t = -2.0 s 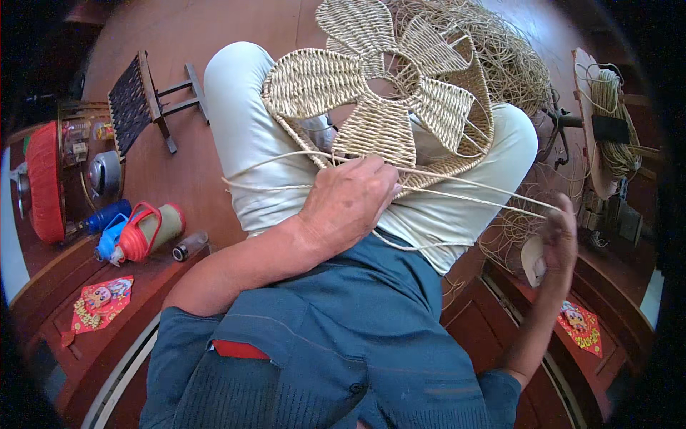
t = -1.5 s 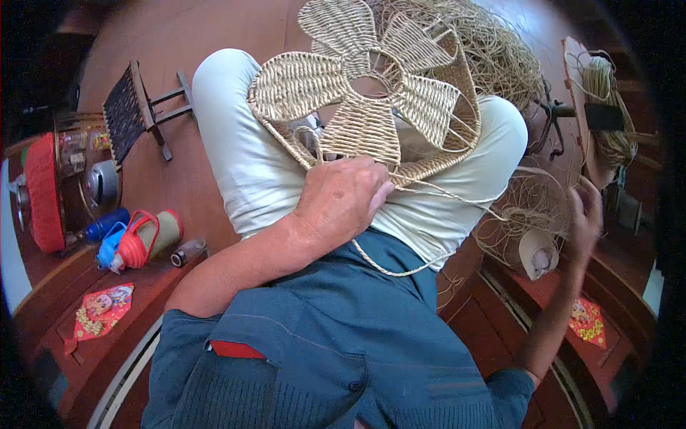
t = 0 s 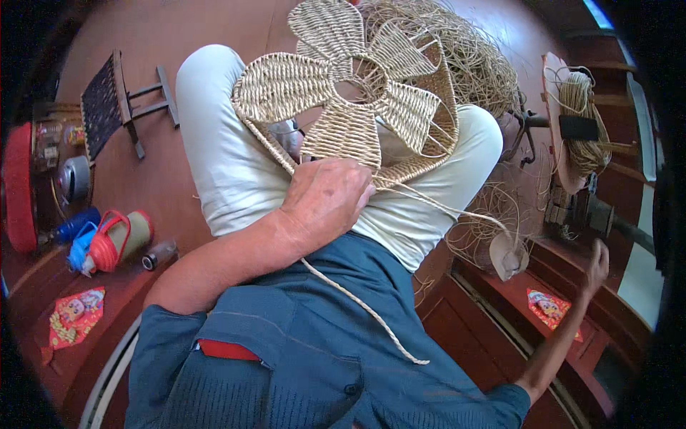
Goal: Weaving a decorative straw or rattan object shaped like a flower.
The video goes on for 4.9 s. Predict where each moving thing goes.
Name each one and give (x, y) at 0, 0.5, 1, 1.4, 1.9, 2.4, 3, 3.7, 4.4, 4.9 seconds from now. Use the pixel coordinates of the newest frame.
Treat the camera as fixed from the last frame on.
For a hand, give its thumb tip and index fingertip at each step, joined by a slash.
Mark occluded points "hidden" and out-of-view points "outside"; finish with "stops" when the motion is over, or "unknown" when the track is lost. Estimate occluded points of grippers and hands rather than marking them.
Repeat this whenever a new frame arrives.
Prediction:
long straw weaving cord: (445, 208) (298, 211) (400, 158) (463, 167) (432, 205) (451, 207) (441, 194) (442, 196) (199, 168) (278, 151)
left hand: (369, 190)/(357, 188) (373, 204)/(367, 200) (378, 205)/(370, 200) (376, 204)/(370, 198) (375, 189)/(363, 190) (374, 188)/(362, 186) (373, 188)/(364, 184) (349, 198)/(346, 184) unknown
right hand: (597, 248)/(596, 244) (401, 199)/(406, 194) (448, 156)/(452, 160) (554, 173)/(553, 176) (558, 221)/(554, 220) (403, 211)/(411, 176) (388, 202)/(396, 143) (379, 205)/(392, 148) (379, 186)/(386, 183) (379, 184)/(394, 179)

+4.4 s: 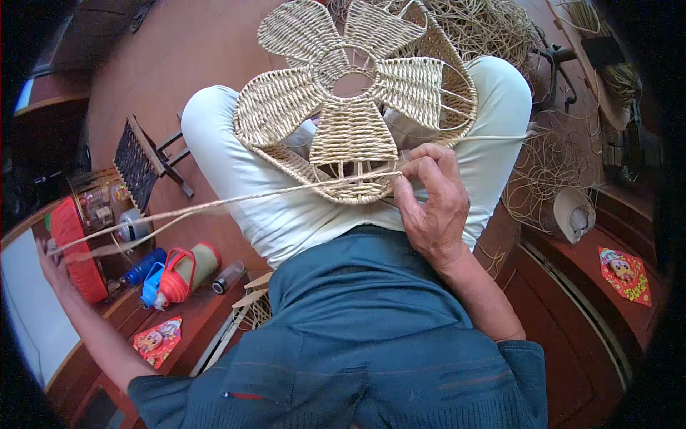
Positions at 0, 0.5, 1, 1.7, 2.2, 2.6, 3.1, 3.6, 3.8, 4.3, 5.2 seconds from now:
woven flower-shaped straw basket: (352, 94) (354, 93) (366, 95) (356, 95) (351, 95) (348, 97) (351, 90) (345, 87) (346, 87) (338, 92) (339, 91)
long straw weaving cord: (230, 201) (293, 167) (245, 164) (258, 187) (255, 154) (311, 162) (242, 144) (287, 115) (285, 118) (302, 171) (263, 179)
left hand: (39, 238)/(43, 234) (320, 224)/(315, 215) (72, 210)/(70, 216) (370, 183)/(393, 126) (346, 187)/(345, 174) (279, 152)/(272, 145) (368, 147)/(393, 124) (353, 175)/(340, 122) (355, 172)/(341, 115) (278, 164)/(291, 143) (224, 195)/(221, 193)
right hand: (403, 176)/(409, 171) (403, 174)/(417, 165) (406, 177)/(416, 173) (400, 179)/(403, 176) (406, 185)/(403, 168) (370, 202)/(359, 179) (361, 205)/(362, 181) (372, 199)/(367, 179) (377, 198)/(372, 177) (365, 190)/(356, 174) (349, 155)/(338, 125)

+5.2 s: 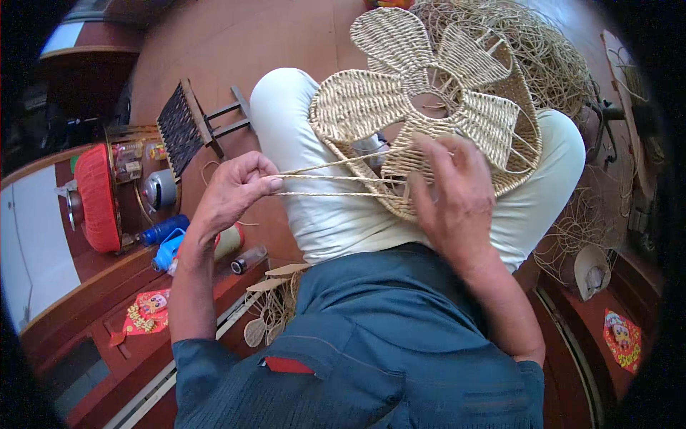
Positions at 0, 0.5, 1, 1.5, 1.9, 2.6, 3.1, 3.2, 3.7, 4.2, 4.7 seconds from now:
long straw weaving cord: (327, 177) (322, 179) (374, 168) (353, 184) (385, 191) (320, 194) (302, 181) (291, 186) (273, 166) (355, 183) (321, 142)
left hand: (278, 183)/(274, 180) (263, 181)/(262, 166) (191, 138)/(196, 126) (152, 155)/(146, 145) (339, 201)/(337, 191) (157, 144)/(161, 135) (236, 172)/(237, 186) (209, 172)/(208, 187) (179, 140)/(178, 146) (342, 186)/(340, 189) (376, 172)/(378, 164)
right hand: (419, 174)/(417, 143) (608, 112)/(600, 95) unknown

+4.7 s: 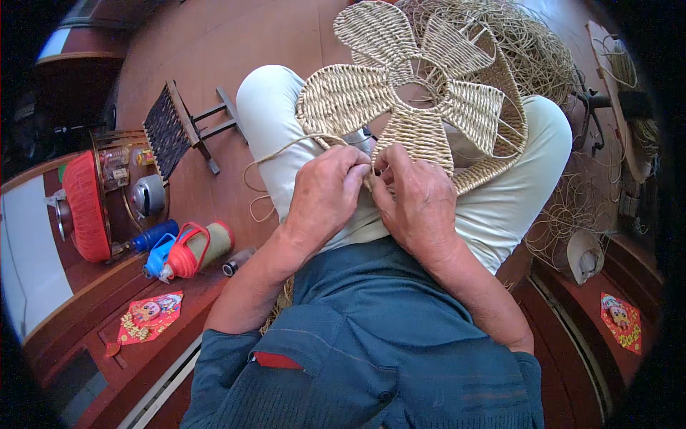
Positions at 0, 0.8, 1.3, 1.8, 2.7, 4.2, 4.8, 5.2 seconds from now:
long straw weaving cord: (305, 137) (296, 152) (301, 164) (359, 178) (326, 159) (434, 122) (429, 125) (411, 103)
left hand: (361, 165)/(363, 157) (368, 167)/(377, 154) (379, 186)/(383, 179) (222, 156)/(231, 153) (136, 121)/(138, 123) (346, 189)/(360, 149) (359, 185)/(374, 149) (362, 168)/(372, 152)
right hand: (379, 178)/(385, 168) (391, 174)/(390, 158) (413, 181)/(421, 174) (616, 206)/(614, 188) (617, 184)/(618, 165) (370, 184)/(382, 186) (368, 188)/(381, 184) (391, 180)/(393, 176)

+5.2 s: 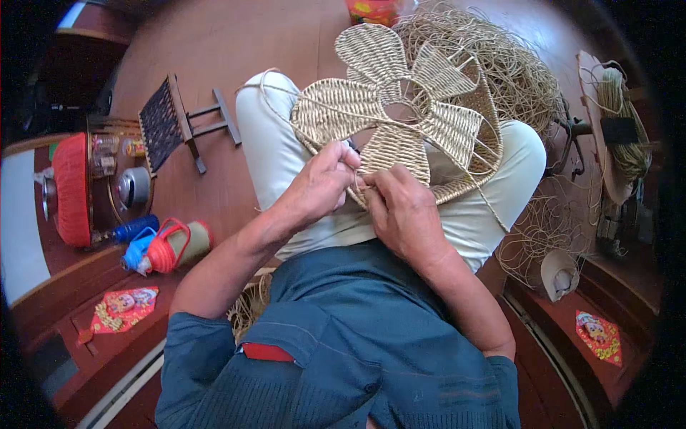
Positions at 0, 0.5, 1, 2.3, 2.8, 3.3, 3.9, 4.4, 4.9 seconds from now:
long straw weaving cord: (397, 122) (366, 122) (428, 145) (463, 189) (537, 246) (494, 219) (484, 190) (468, 202) (491, 214)
left hand: (346, 178)/(356, 164) (371, 196)/(371, 187) (388, 192)/(384, 186) (415, 211)/(409, 204) (433, 210)/(421, 208) (418, 205)/(401, 203) (425, 204)/(409, 205) (431, 197)/(416, 200) (426, 201)/(412, 200)
right hand: (372, 191)/(375, 187) (415, 218)/(423, 216) (474, 189)/(481, 179) (523, 202)/(524, 185) (626, 318)/(635, 302) (598, 222)/(601, 208) (539, 205)/(537, 198) (504, 215)/(500, 185) (441, 214)/(435, 165)

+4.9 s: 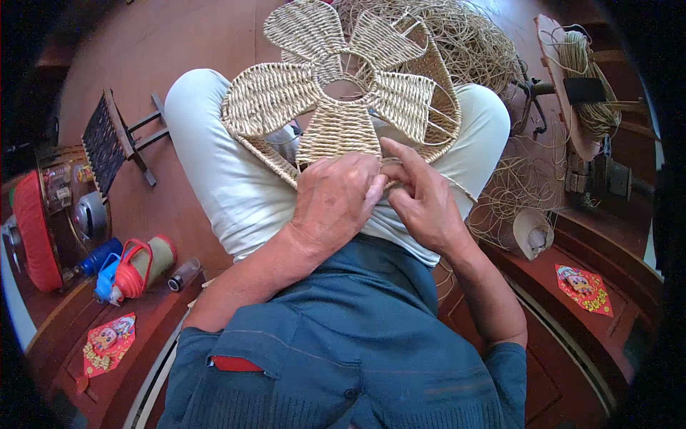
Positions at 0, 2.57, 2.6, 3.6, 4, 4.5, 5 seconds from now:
long straw weaving cord: (456, 184) (461, 143) (457, 145) (470, 36) (292, 52) (337, 34) (354, 98)
left hand: (381, 179)/(366, 179) (377, 180)/(366, 182) (376, 180)/(365, 182) (358, 184)/(356, 173) (282, 173)/(286, 170) (347, 118)/(351, 109) (312, 181)/(318, 136)
right hand: (400, 190)/(387, 138) (516, 107)/(515, 88) (492, 122)/(490, 96) (391, 188)/(375, 148) (363, 195)/(351, 176) (341, 204)/(342, 182) (338, 205)/(343, 177)

